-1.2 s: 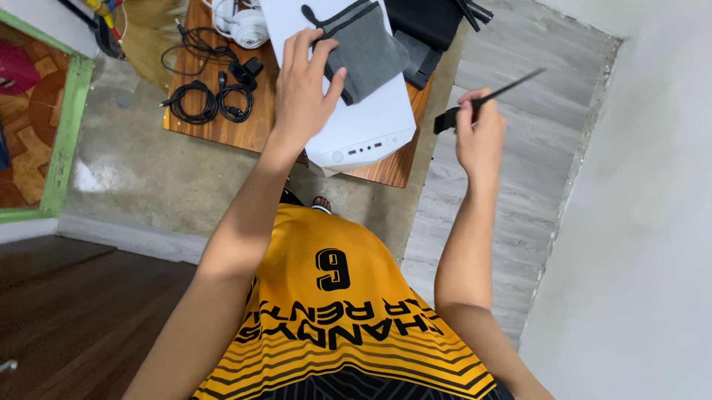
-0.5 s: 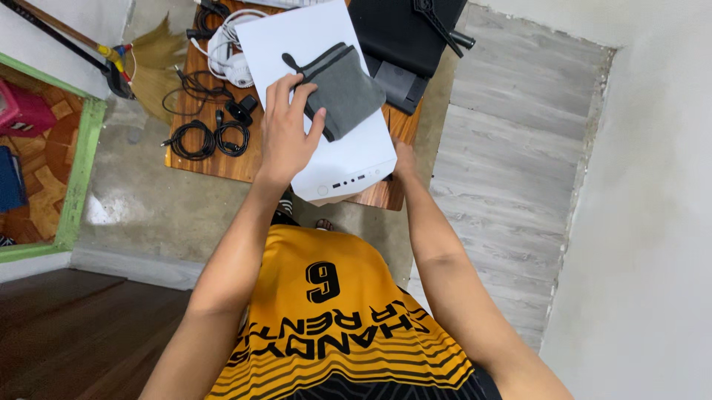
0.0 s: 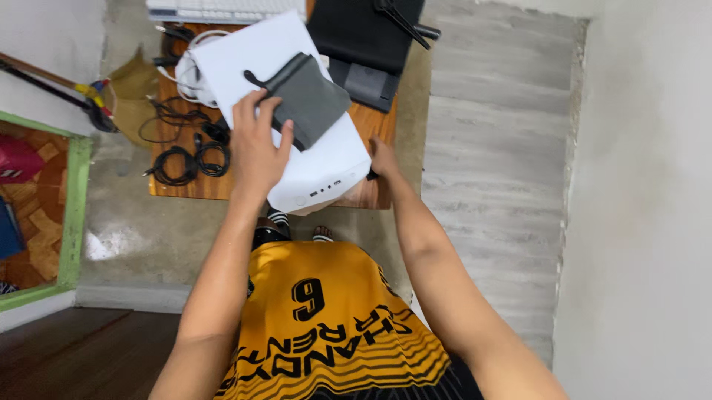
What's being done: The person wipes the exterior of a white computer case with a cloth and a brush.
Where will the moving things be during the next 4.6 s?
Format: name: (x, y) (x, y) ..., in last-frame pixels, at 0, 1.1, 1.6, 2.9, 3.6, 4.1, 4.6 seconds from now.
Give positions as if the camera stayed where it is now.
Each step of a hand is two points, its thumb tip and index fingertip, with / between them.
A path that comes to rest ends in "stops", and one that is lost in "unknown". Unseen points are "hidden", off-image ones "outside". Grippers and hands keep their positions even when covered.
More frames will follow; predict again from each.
white computer case: (285, 113) (285, 113) (285, 113) (310, 145) (286, 145) (280, 145) (299, 141)
gray cleaning cloth: (308, 100) (368, 143) (341, 188) (318, 159) (333, 194) (316, 159) (314, 121)
black cleaning brush: (372, 173) (391, 204) hidden hidden hidden hidden hidden
left hand: (289, 125)/(277, 102) (342, 155)/(345, 130) (314, 167)/(279, 135) (293, 140)/(283, 122) (289, 119)/(255, 83) (288, 120)/(255, 87) (249, 104)/(274, 93)
right hand: (365, 150)/(370, 136) (370, 155)/(396, 95) (350, 222)/(338, 166) (306, 180)/(304, 134) (312, 219)/(316, 174) (298, 182)/(305, 137) (292, 145)/(306, 101)

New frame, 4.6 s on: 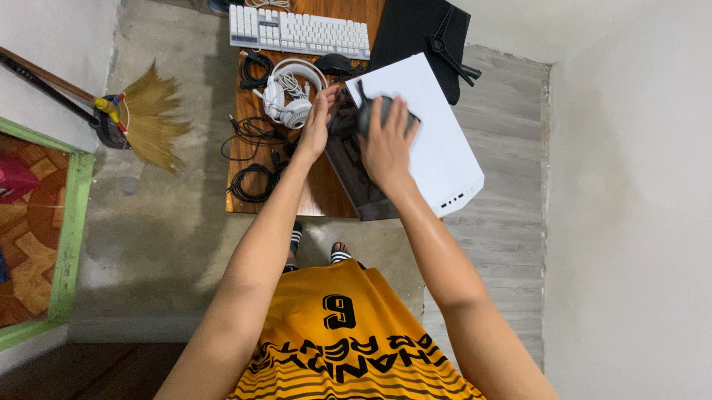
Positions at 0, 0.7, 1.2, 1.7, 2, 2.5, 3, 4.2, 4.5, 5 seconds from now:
white computer case: (406, 137) (397, 134) (397, 139) (387, 150) (377, 153) (361, 150) (363, 153) (364, 147) (363, 156) (351, 145)
gray cleaning cloth: (385, 118) (332, 66) (396, 160) (397, 74) (402, 76) (436, 195) (424, 221) (442, 192) (447, 185) hidden
left hand: (320, 96)/(335, 87) (311, 94)/(323, 86) (346, 102)/(334, 91) (344, 106)/(325, 91) (338, 105)/(320, 90) (291, 103)/(285, 90) (295, 80)/(312, 86) (277, 137)/(290, 130) (284, 140)/(287, 134) (271, 136)/(285, 140)
right hand: (360, 139)/(381, 99) (333, 82)/(329, 58) (378, 171)/(401, 135) (391, 76)/(413, 63) (399, 72)/(404, 73) (442, 196)/(427, 194) (415, 228)/(408, 215) (434, 174)/(424, 161) (439, 195)/(425, 184) (421, 175)/(413, 165)

